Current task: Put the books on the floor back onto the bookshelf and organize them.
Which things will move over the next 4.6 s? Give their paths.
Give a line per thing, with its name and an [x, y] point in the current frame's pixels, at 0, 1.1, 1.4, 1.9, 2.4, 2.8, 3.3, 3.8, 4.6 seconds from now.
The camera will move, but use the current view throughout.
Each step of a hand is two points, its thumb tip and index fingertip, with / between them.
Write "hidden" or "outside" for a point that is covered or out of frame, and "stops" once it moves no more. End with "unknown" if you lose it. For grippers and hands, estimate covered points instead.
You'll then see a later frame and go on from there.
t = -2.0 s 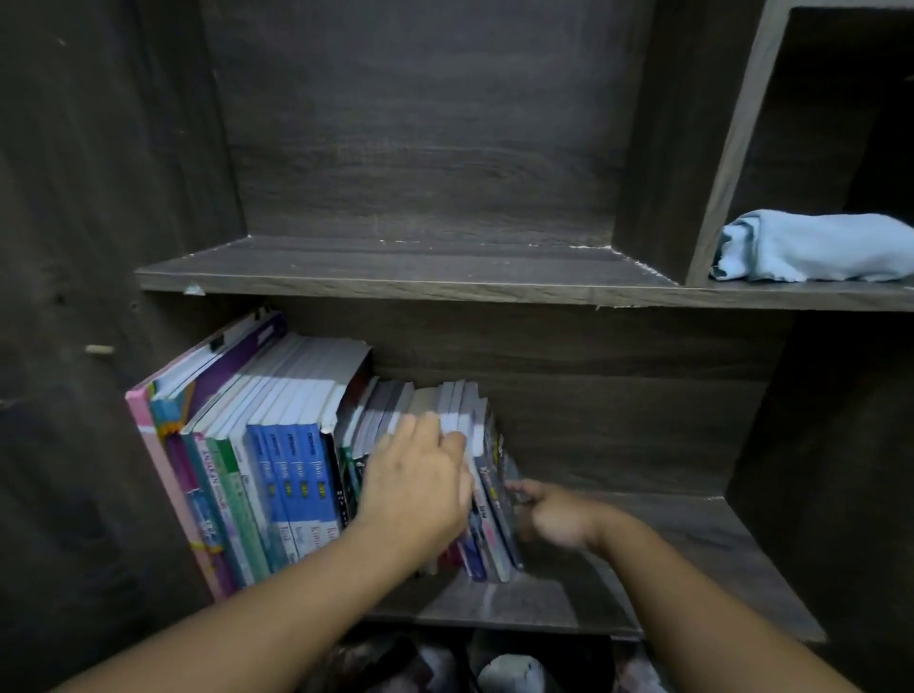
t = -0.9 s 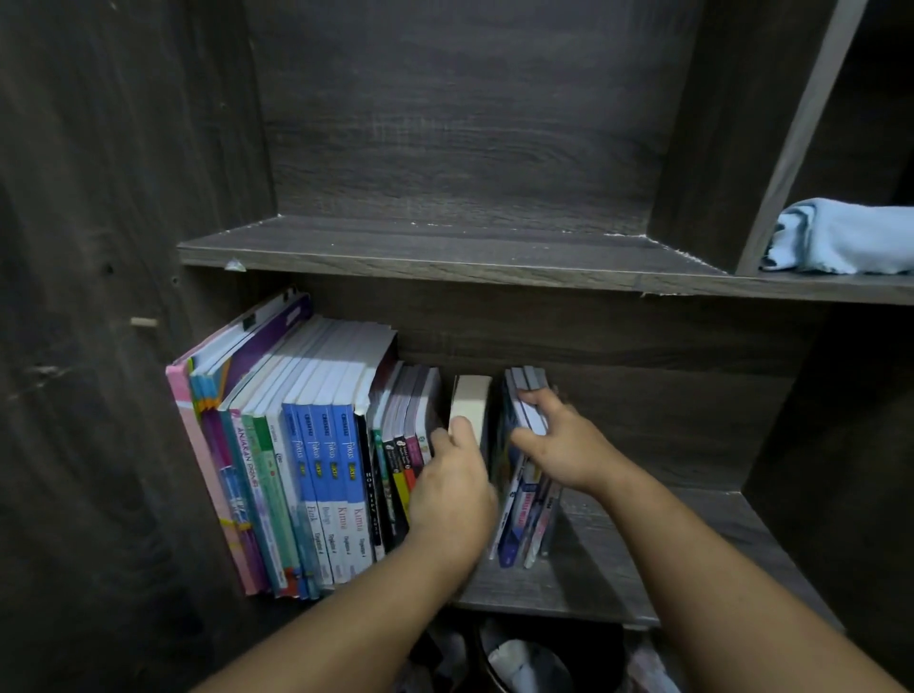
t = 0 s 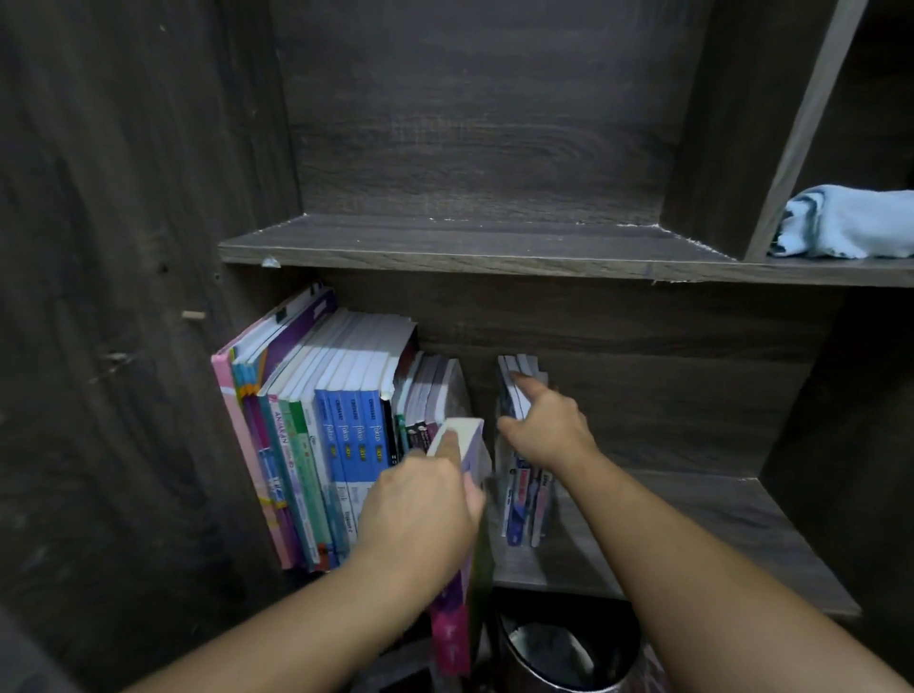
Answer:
thick purple and pink book: [463, 550] [527, 561] [525, 439] [502, 463] stops
thin dark gray book: [547, 493] [550, 434] [573, 454] [554, 451] [523, 451] [527, 488] stops
green and black book: [530, 489] [466, 447] [466, 447] [466, 447] [466, 447] [466, 447] [466, 447] [466, 447] [456, 405]
book with lavender-blue spine: [517, 489] [467, 475] [467, 475] [467, 475] [467, 475] [467, 475] [467, 475] [467, 475] [447, 408]
thin white SPM book: [540, 497] [483, 467] stops
left hand: [471, 456]/[457, 402] [523, 459]/[506, 399] [531, 390]/[510, 355] [502, 448]/[475, 368] [412, 485]/[386, 399] [416, 481]/[396, 388] [417, 495]/[375, 365] [424, 468]/[393, 373] [495, 458]/[470, 453]
right hand: [501, 414]/[517, 366] [550, 418]/[536, 399] [587, 424]/[571, 396] [542, 424]/[547, 403] [507, 467]/[513, 378] [506, 477]/[501, 375] [484, 483]/[472, 371] [488, 483]/[476, 370] [506, 461]/[486, 373]

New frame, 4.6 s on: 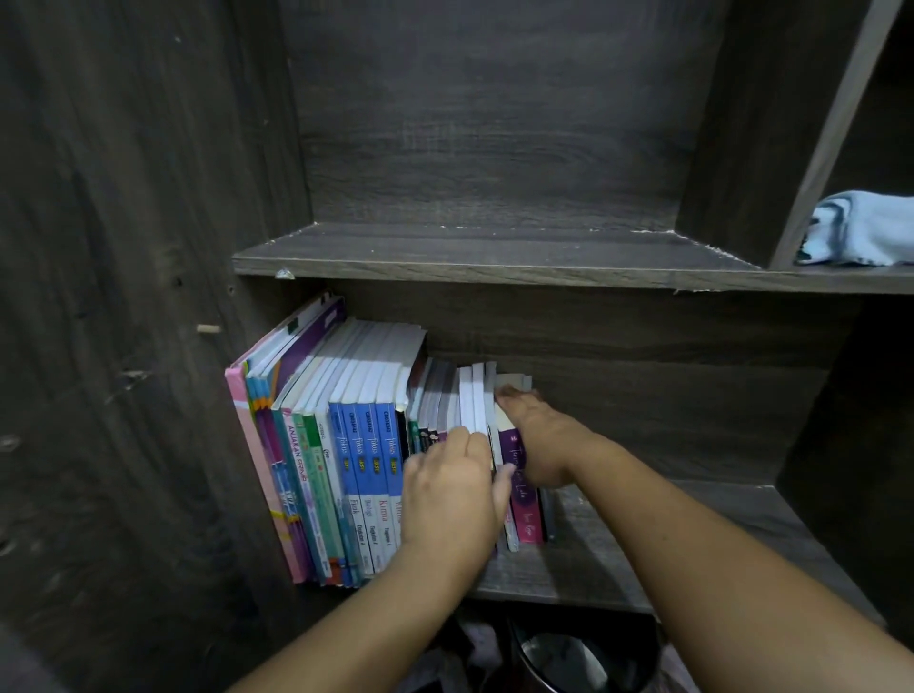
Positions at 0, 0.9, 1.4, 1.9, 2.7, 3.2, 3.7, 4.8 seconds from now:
green and black book: [480, 421] [457, 573] [421, 571] [429, 564] [475, 470] [443, 474] hidden [404, 563]
book with lavender-blue spine: [466, 421] [399, 643] [345, 663] [362, 666] [488, 476] [450, 507] stops
left hand: [511, 470]/[486, 465] [430, 530]/[441, 411] [406, 536]/[406, 420] [401, 530]/[409, 416] [484, 490]/[448, 372] [443, 465]/[403, 363] [454, 456]/[444, 391] [363, 456]/[397, 389]
right hand: [520, 472]/[498, 382] [460, 394]/[480, 382] [432, 429]/[424, 395] [450, 436]/[459, 407] [494, 452]/[485, 405] [500, 434]/[497, 393] [512, 462]/[498, 393] [413, 405]/[497, 385]

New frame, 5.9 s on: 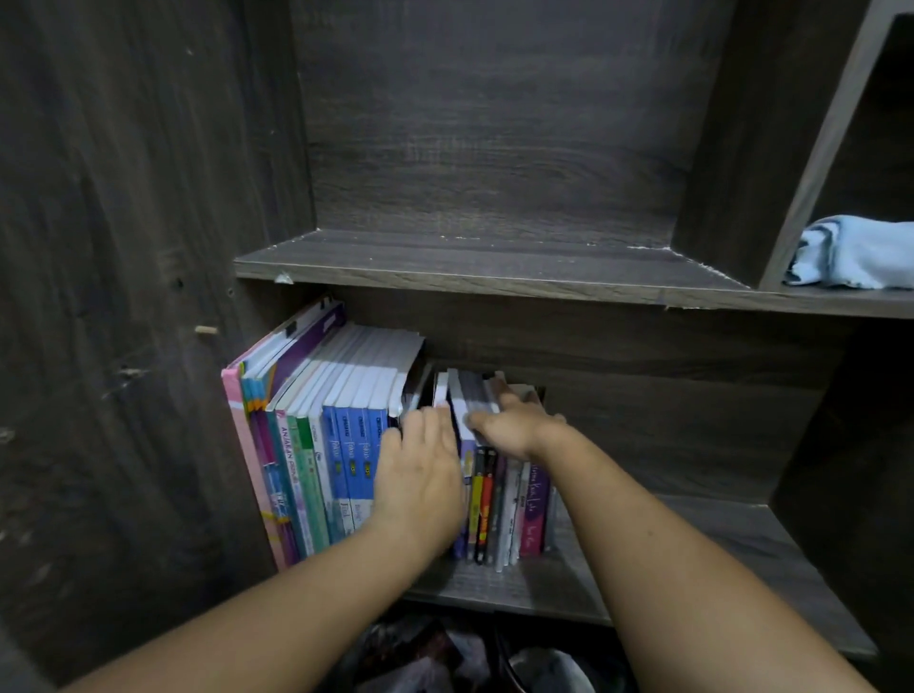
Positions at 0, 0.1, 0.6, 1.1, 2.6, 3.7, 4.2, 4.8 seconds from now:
green and black book: [426, 404] [423, 402] hidden hidden hidden hidden hidden [419, 474]
thin white SPM book: [520, 503] [520, 503] [520, 503] [488, 460] [374, 562] [433, 510] [430, 490] [430, 490]
left hand: [452, 459]/[436, 393] [453, 489]/[433, 418] [418, 444]/[443, 365] [509, 483]/[486, 440] [364, 465]/[418, 407] [438, 485]/[417, 409] [429, 477]/[412, 381] [395, 562]/[374, 391]
right hand: [464, 411]/[495, 376] [468, 398]/[483, 380] [501, 437]/[480, 408] [523, 472]/[490, 402] [432, 427]/[497, 395] [505, 394]/[511, 395] [482, 511]/[524, 396] [447, 485]/[485, 397]

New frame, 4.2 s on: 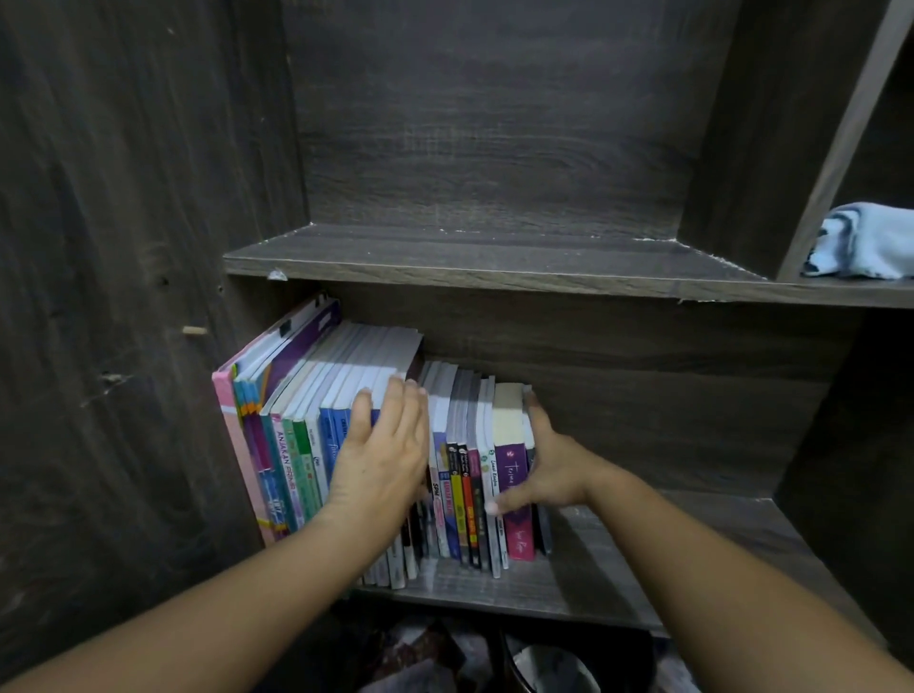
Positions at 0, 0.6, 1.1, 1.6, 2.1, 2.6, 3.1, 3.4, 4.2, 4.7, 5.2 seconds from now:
blue bookend: hidden hidden hidden hidden hidden outside outside outside outside outside [642, 556]
left hand: [432, 480]/[413, 381] [398, 570]/[374, 392] [424, 543]/[331, 411] [413, 523]/[331, 421] [461, 495]/[405, 393] [698, 618]/[679, 586] outside/[756, 686] outside [721, 688]/[724, 650] [712, 590]/[702, 534] [508, 453]/[495, 409]
right hand: [488, 514]/[527, 395] [451, 488]/[488, 396] [456, 507]/[504, 382] [481, 552]/[526, 430] [523, 512]/[522, 402] [799, 660]/[808, 647] outside outside outside [900, 666]/[860, 562] [672, 487]/[659, 418]

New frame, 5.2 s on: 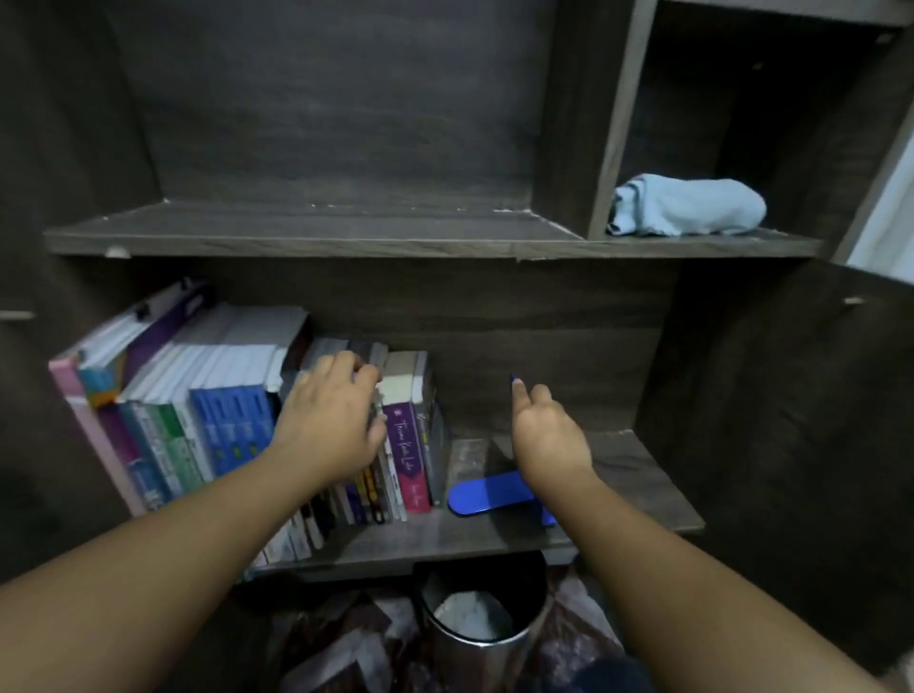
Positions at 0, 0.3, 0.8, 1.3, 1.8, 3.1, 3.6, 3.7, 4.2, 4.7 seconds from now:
blue bookend: [511, 483] [493, 469] [490, 452] [495, 452] hidden [437, 445] [431, 404] [429, 393] [429, 393] [437, 447]
left hand: [391, 412]/[378, 374] [410, 403]/[383, 382] [438, 377]/[363, 346] [456, 399]/[372, 334] [440, 381]/[366, 326] [358, 447]/[382, 363] [323, 407]/[272, 327] [295, 404]/[235, 324] [295, 415]/[247, 345] [391, 447]/[372, 368]
right hand: [536, 423]/[524, 367] [519, 434]/[519, 379] [511, 429]/[520, 381] [513, 438]/[522, 384] [438, 435]/[455, 381] [433, 481]/[442, 447] [384, 436]/[393, 368] [352, 440]/[366, 375] [339, 456]/[366, 379] [439, 487]/[454, 411]

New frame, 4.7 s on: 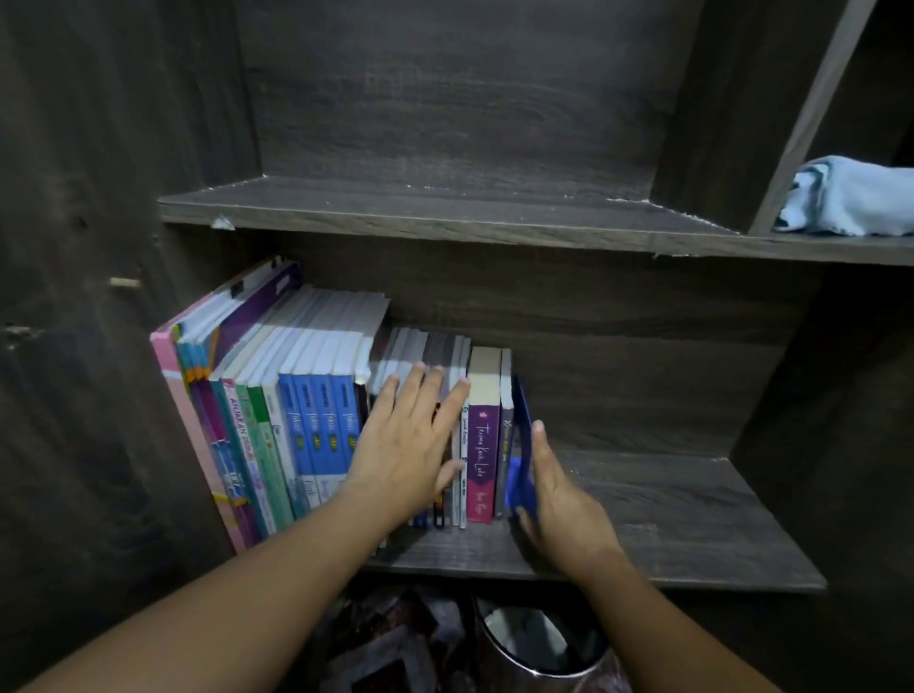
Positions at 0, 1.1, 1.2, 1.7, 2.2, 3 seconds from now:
blue bookend: [521, 460] [515, 476] [516, 476] [512, 503] hidden hidden
left hand: [471, 454]/[459, 366] [467, 476]/[451, 380] [477, 464]/[463, 371] [438, 428]/[396, 330] [418, 419]/[351, 339] [361, 412]/[288, 340]
right hand: [516, 501]/[543, 421] [505, 512]/[504, 464] [501, 512]/[503, 459] [497, 451]/[476, 370] [456, 490]/[448, 382] [427, 474]/[447, 359]

